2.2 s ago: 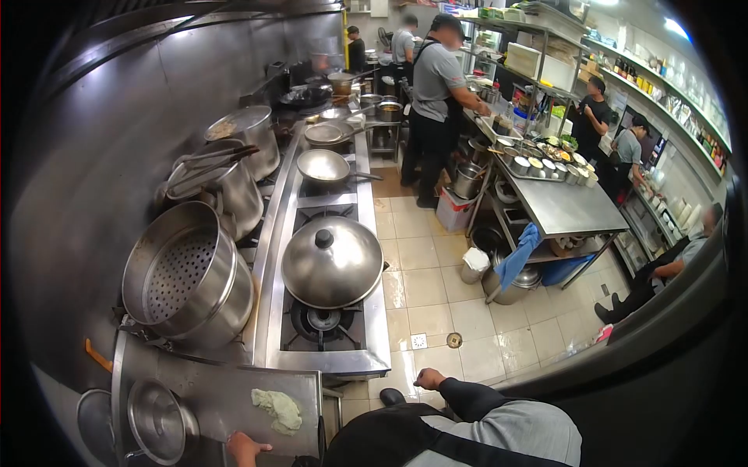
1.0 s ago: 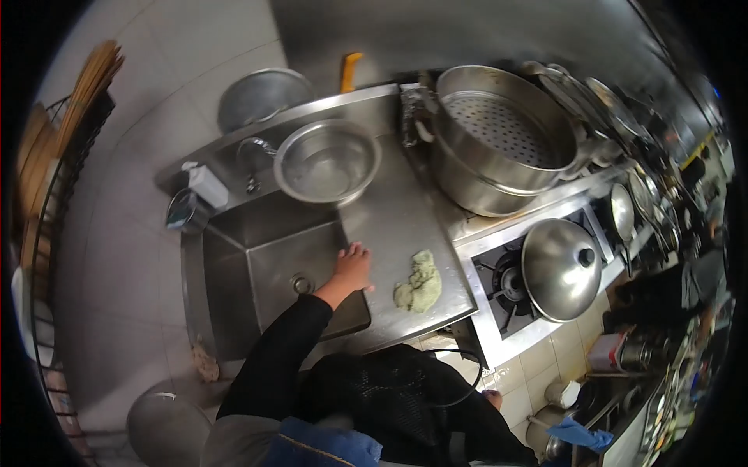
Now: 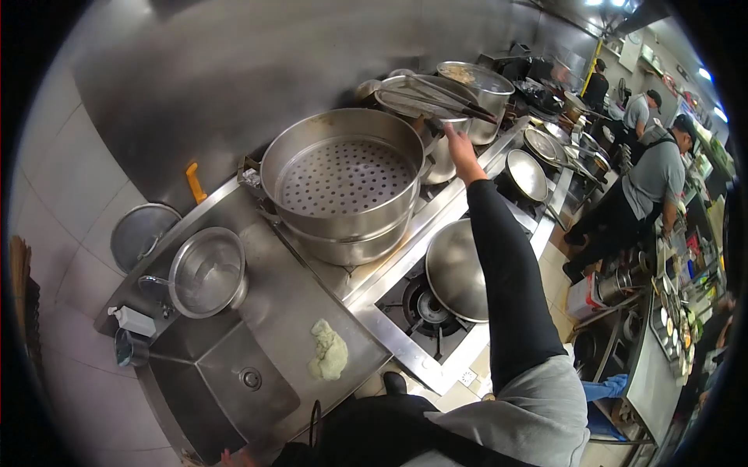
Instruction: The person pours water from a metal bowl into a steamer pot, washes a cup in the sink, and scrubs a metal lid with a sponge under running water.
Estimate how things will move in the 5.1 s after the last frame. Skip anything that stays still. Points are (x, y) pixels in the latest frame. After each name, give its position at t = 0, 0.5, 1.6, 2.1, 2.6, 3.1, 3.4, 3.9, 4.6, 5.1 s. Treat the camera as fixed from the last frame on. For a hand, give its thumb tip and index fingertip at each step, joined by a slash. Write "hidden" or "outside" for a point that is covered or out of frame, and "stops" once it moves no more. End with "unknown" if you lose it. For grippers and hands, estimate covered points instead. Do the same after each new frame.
stainless steel bowl: (207, 272) (207, 272) (207, 272) (207, 281) (227, 317) (405, 168) (433, 132) (406, 99) (251, 138) (211, 346)
perforated metal steamer tray: (344, 175) (331, 157) (313, 179) stops
left hand: (242, 445)/(229, 443) outside (160, 311)/(171, 310) (181, 310)/(180, 303) (165, 344)/(168, 333) (291, 205)/(294, 209) (352, 174)/(354, 175) (334, 186)/(350, 186) (235, 231)/(257, 227) (226, 397)/(222, 397)
right hand: (448, 124)/(451, 131) (412, 62)/(406, 70) (243, 296)/(249, 299) (234, 276)/(241, 269) (277, 293)/(287, 290) (464, 76)/(476, 82) (455, 54)/(461, 52) (397, 48)/(402, 42) (271, 128)/(283, 128) (437, 97)/(433, 103)

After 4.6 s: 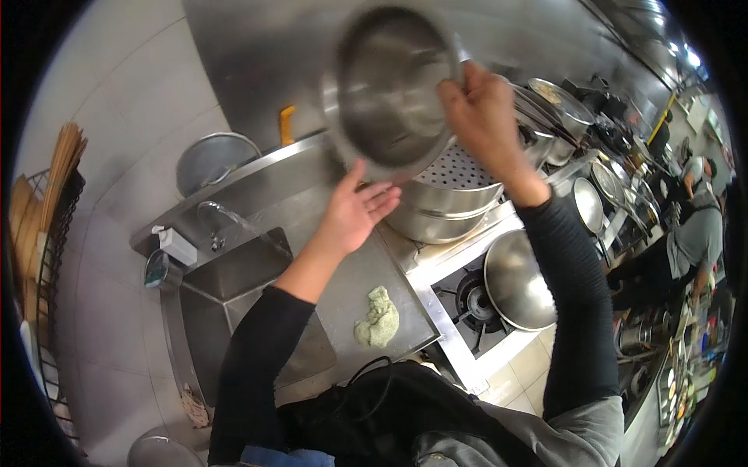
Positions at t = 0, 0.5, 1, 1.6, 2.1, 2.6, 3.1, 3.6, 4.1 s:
stainless steel bowl: (393, 91) (266, 285) (286, 282) (314, 266) stops
domed metal lid with black knob: (519, 280) (519, 280) (519, 280) (527, 277) (596, 213) (442, 121) (431, 135) (443, 135) (443, 135)
left hand: (359, 169)/(375, 173) (265, 341)/(262, 339) (285, 329)/(281, 326) (304, 306)/(306, 309) (241, 344)/(233, 348) (243, 378)/(232, 372) (218, 343)/(212, 337) (224, 257)/(228, 255) (191, 213)/(204, 206)
right hand: (444, 86)/(448, 91) (540, 109)/(532, 114) (554, 112)/(535, 119) (546, 256)/(559, 256) (628, 151)/(639, 152) (456, 52)/(478, 54) (437, 70)/(459, 68) (418, 152)/(421, 145) (255, 255)/(259, 255)

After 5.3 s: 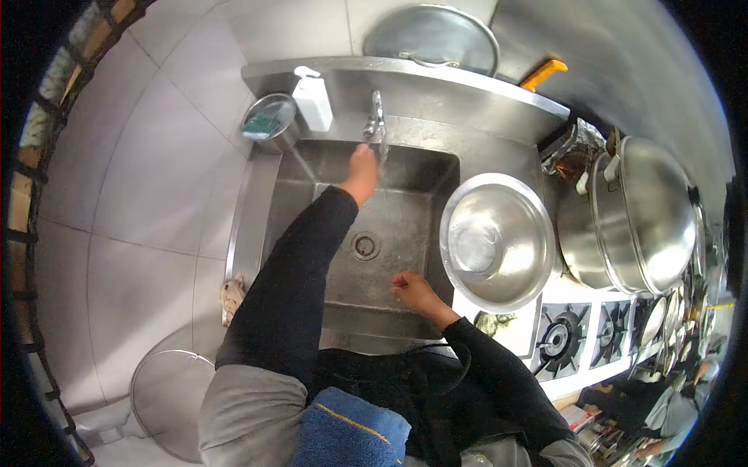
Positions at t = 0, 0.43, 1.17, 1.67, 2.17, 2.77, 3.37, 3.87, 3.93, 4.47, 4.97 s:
stainless steel bowl: (497, 242) (497, 242) (497, 242) (505, 235) (466, 280) (409, 418) hidden hidden hidden hidden hidden
left hand: (375, 162)/(376, 153) (372, 241)/(371, 229) (478, 295)/(467, 287) (494, 290)/(492, 288) (463, 347)/(460, 335) (414, 435)/(412, 433) (443, 349)/(449, 347) (454, 305)/(457, 304) (457, 303)/(460, 303) (441, 393)/(438, 394) outside
right hand: (392, 285)/(394, 284) (423, 312)/(421, 305) (530, 410)/(532, 408) (519, 446)/(517, 447) (532, 437)/(529, 439) (565, 421)/(563, 421) (564, 435)/(562, 434) (550, 441)/(548, 442) (543, 451)/(542, 450) (557, 422)/(559, 421) (561, 407)/(562, 401)

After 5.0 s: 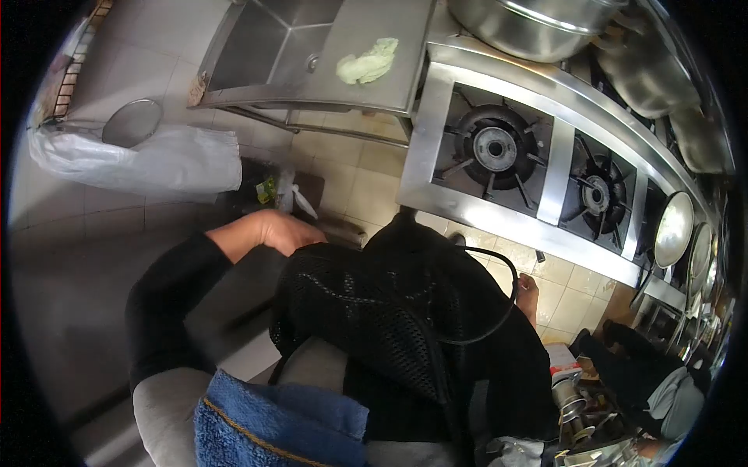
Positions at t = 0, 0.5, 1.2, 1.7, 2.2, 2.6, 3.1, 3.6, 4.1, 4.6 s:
light blue towel: (452, 408) (452, 408) (452, 408) (452, 408) (452, 408) (452, 401) (476, 416) (467, 424) (471, 407) (454, 428)
left hand: (315, 273)/(329, 266) (354, 295)/(385, 280) (395, 221)/(390, 218) (505, 241)/(532, 204) (536, 417)/(544, 416) (488, 431)/(487, 427) (489, 443)/(475, 446) (478, 453)/(463, 446) (472, 414)/(467, 411) (453, 436)/(453, 432)
right hand: (514, 282)/(518, 275) (504, 280)/(510, 250) (505, 248)/(507, 250) (472, 341)/(476, 338) (459, 418)/(457, 417) (455, 408)/(455, 402) (487, 448)/(489, 443) (482, 444)/(483, 441) (476, 440)/(481, 430) (463, 445)/(461, 436)

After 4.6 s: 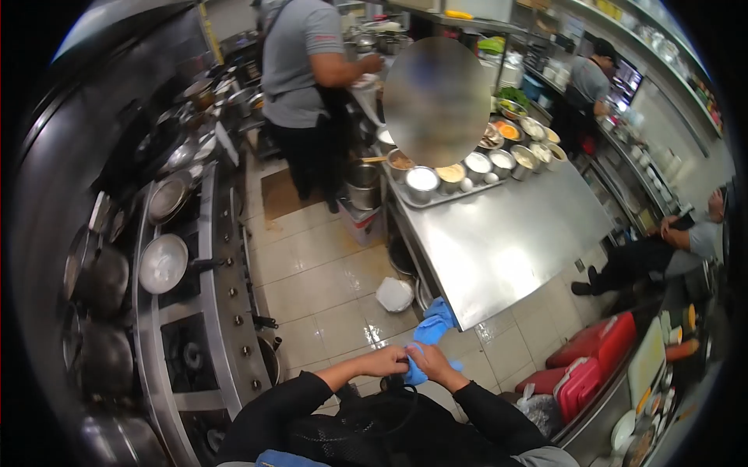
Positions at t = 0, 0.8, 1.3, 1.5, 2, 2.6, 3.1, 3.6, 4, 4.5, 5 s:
left hand: (404, 372)/(405, 369) outside outside outside outside unknown
right hand: (408, 348)/(409, 350) (337, 367)/(327, 358) (224, 429)/(220, 424) (187, 443)/(188, 441) outside outside outside outside outside outside unknown

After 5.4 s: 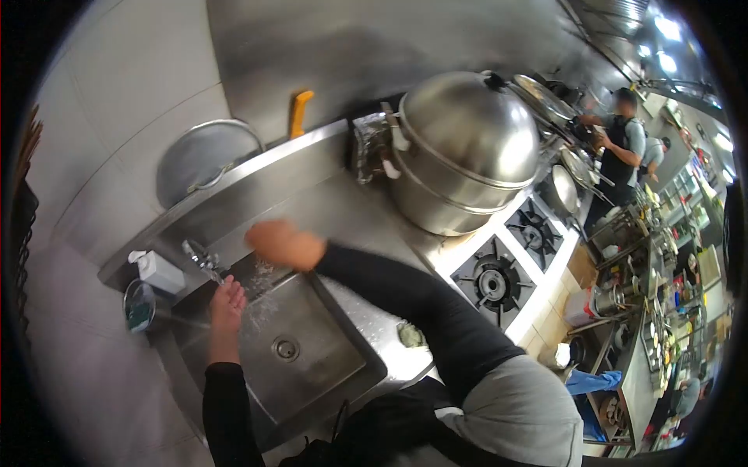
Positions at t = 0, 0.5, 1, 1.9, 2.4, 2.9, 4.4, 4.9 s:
domed metal lid with black knob: (470, 126) (471, 127) (434, 91) (269, 353) (269, 332) (265, 340) (276, 339) (269, 351)
left hand: (223, 280)/(231, 281) (189, 259)/(201, 246) (224, 263)/(233, 262) (219, 361)/(227, 363) (227, 316)/(229, 316) (213, 347)/(225, 354) (240, 357)/(239, 356) (226, 371)/(229, 370)
right hand: (264, 247)/(262, 242) (485, 80)/(479, 73) (460, 8)/(476, 9) (292, 340)/(293, 329) (203, 303)/(204, 312) (203, 285)/(200, 292) (207, 267)/(208, 268) (192, 301)/(196, 314)

